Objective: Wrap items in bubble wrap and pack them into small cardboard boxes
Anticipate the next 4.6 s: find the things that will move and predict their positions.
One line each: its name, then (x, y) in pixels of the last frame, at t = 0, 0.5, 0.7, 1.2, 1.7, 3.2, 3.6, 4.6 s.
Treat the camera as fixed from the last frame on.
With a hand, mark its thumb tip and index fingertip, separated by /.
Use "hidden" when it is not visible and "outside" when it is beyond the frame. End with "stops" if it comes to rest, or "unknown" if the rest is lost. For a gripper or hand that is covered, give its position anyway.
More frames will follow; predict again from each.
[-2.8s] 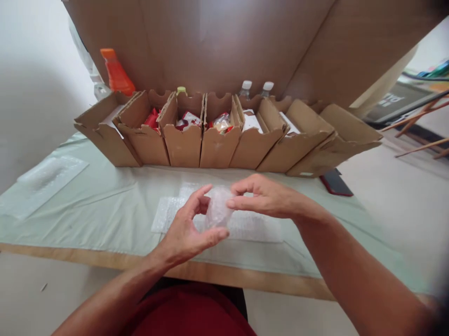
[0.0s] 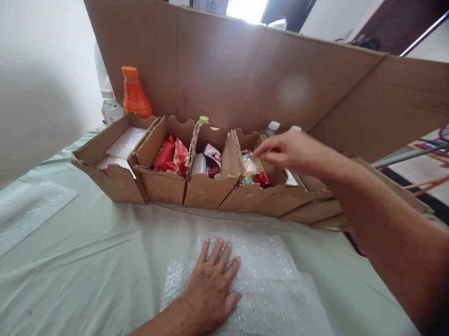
bubble wrap sheet: (200, 165) (200, 165) (200, 165) (211, 128) (287, 237) (245, 285) (243, 283) (257, 284)
left hand: (241, 294)/(241, 260) (242, 297)/(242, 261) (246, 296)/(241, 260) (246, 296)/(241, 260) (246, 301)/(234, 248) (175, 272)/(171, 234) (230, 315)/(234, 274) (232, 311)/(223, 278)
right hand: (262, 155)/(253, 160) (247, 143)/(245, 146) (215, 148)/(207, 146) (213, 127)/(212, 126) (324, 294)/(329, 323) (302, 313)/(334, 290) (270, 307)/(269, 277) (170, 169)/(172, 174)

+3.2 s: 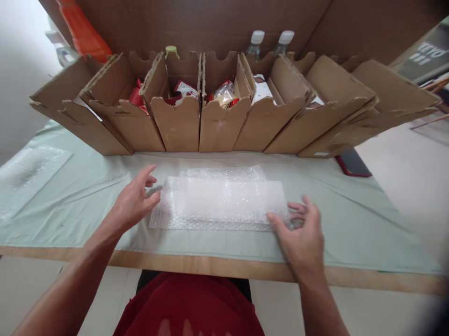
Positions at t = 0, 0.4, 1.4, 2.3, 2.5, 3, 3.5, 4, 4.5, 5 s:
bubble wrap sheet: (224, 201) (224, 201) (241, 204) (241, 204) (241, 204) (241, 204) hidden hidden hidden hidden
bubble wrap sheet: hidden hidden hidden (206, 184) (222, 209) (198, 246) (204, 225) (223, 188) stops
bubble wrap sheet: (85, 86) (85, 86) (85, 86) (85, 86) (85, 86) (85, 86) (85, 86) (85, 86) (85, 86) (73, 89)
left hand: (156, 190)/(153, 167) (206, 216)/(211, 192) (211, 216)/(204, 197) (201, 209)/(171, 176) (204, 209)/(184, 181) (168, 249)/(184, 223) unknown
right hand: (268, 210)/(302, 192) (239, 208)/(237, 185) (138, 107)/(140, 111) (225, 161)/(245, 191) (233, 203)/(257, 209) (287, 233)/(237, 204) (258, 217)/(255, 205) (239, 192)/(246, 169) (226, 164)/(225, 154) (86, 100)/(86, 99)

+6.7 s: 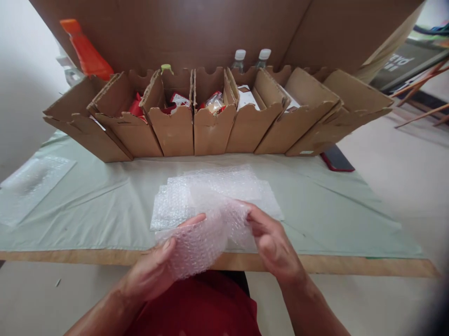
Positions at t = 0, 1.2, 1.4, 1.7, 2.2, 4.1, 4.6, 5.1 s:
bubble wrap sheet: (207, 235) (203, 205) (202, 204) (204, 203) (201, 205) (53, 177) (36, 176) (36, 176)
stack of bubble wrap sheets: (217, 198) (221, 199) (221, 198) (223, 198) (222, 199) (54, 177) (38, 178) (38, 178)
left hand: (176, 237)/(202, 223) (204, 180)/(203, 165) (210, 182)/(201, 174) (215, 187)/(202, 185) (220, 200)/(216, 201) (39, 161)/(31, 155) (76, 171)/(66, 163) (72, 173)/(60, 164)
right hand: (245, 239)/(225, 209) (231, 207)/(225, 200) (233, 207)/(227, 200) (232, 207)/(227, 200) (230, 210)/(227, 201) unknown

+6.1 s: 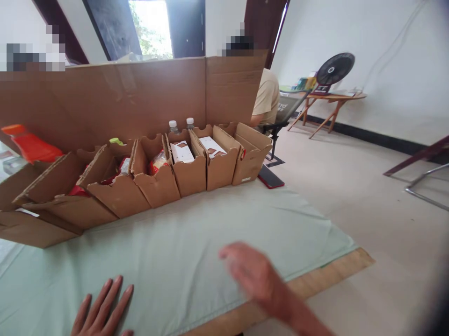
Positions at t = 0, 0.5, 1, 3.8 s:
small open cardboard box with red snack packet: (250, 153) (251, 157) (222, 208) (142, 222)
right hand: (228, 261)/(217, 255) (263, 159)/(259, 164) (207, 185)/(209, 191) (79, 305)/(81, 303)

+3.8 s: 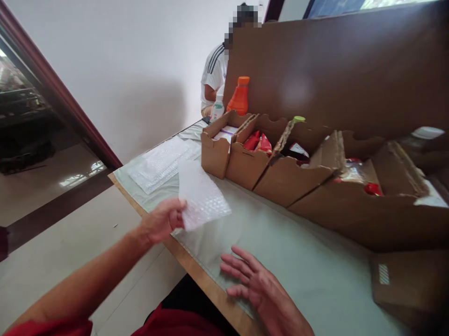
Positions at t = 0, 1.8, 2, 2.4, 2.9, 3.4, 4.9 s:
bubble wrap sheet: (201, 196) (285, 257) (256, 244) (190, 203) (165, 166) (167, 170) (167, 170)
bubble wrap sheet: hidden hidden hidden hidden hidden (159, 151) (243, 246)
left hand: (191, 202)/(191, 206) (230, 229)/(234, 227) (229, 219)/(239, 220) (178, 218)/(190, 209) (150, 158)/(151, 153) (153, 152)/(154, 152) (231, 228)/(216, 226)

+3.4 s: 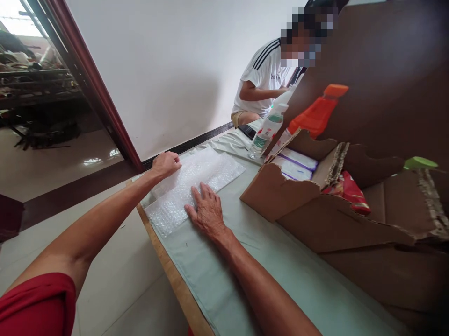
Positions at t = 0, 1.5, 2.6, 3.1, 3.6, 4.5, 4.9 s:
bubble wrap sheet: (186, 165) outside outside outside outside outside hidden
left hand: (179, 166)/(180, 166) outside outside outside outside outside unknown
right hand: (186, 204)/(192, 187) outside outside outside outside outside unknown

